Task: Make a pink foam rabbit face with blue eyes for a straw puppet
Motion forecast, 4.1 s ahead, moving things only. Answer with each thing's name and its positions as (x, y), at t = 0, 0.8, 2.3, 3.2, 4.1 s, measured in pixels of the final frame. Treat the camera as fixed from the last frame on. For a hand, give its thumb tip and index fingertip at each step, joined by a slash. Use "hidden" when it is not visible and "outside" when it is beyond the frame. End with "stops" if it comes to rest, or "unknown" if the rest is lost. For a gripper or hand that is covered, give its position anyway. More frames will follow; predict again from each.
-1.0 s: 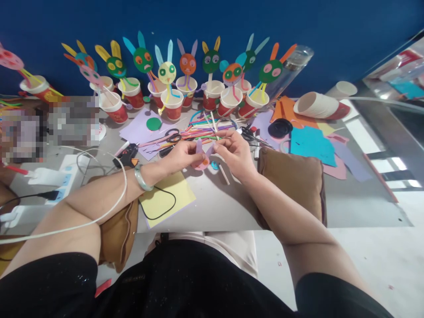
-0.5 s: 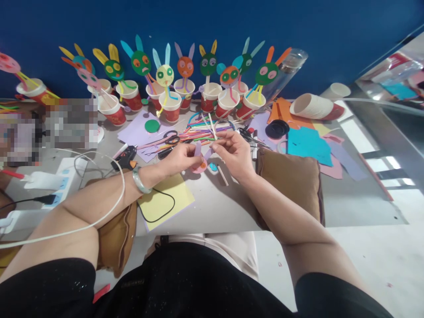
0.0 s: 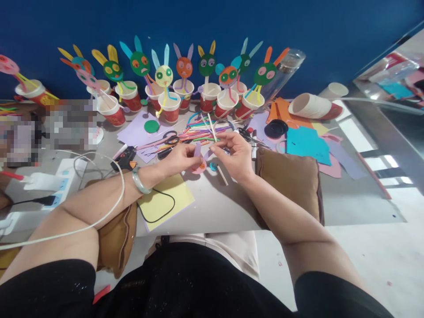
purple foam rabbit ear: (209, 154) (209, 155) (208, 144) stops
left hand: (205, 161)/(203, 162) (202, 163)/(201, 163) (207, 153)/(201, 155) stops
right hand: (209, 147)/(215, 137) (209, 149)/(212, 139) (205, 148)/(208, 149) (206, 152)/(211, 154) (202, 151)/(210, 156)

